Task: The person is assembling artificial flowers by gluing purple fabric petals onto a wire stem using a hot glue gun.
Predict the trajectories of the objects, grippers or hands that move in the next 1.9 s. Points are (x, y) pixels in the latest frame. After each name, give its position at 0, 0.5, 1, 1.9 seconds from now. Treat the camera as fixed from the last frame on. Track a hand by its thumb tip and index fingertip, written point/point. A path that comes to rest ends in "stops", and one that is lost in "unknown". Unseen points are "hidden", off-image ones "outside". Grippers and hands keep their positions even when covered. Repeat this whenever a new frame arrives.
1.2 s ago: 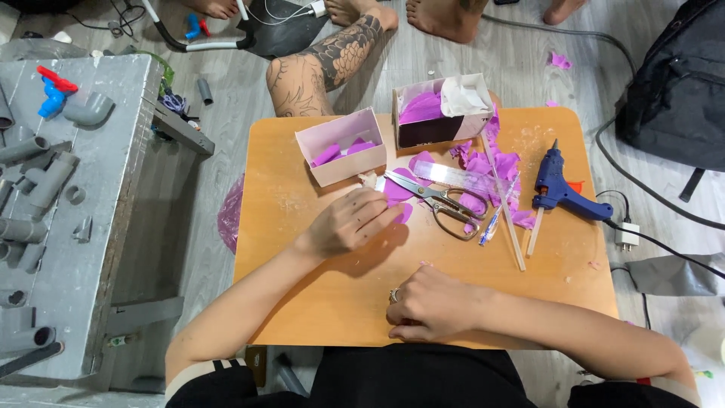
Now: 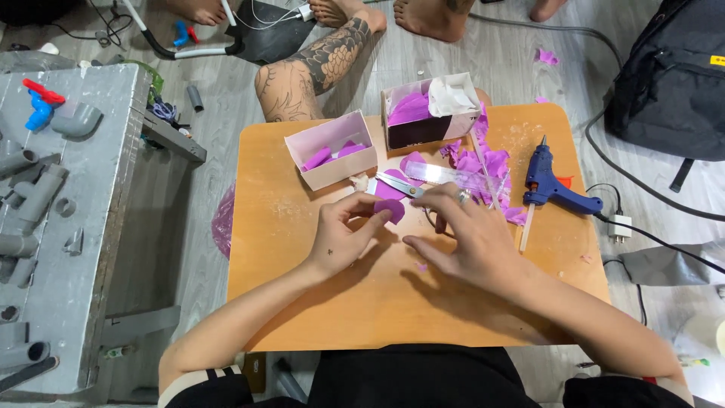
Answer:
purple teardrop fabric petal: (390, 210) (404, 217) (404, 222) (397, 250)
left hand: (395, 215)/(396, 206) (403, 217)/(407, 214) (401, 218)/(406, 215) (336, 214)/(338, 212)
right hand: (411, 238)/(414, 206) (418, 219)/(414, 211) (411, 219)/(407, 210) (431, 225)/(427, 201)

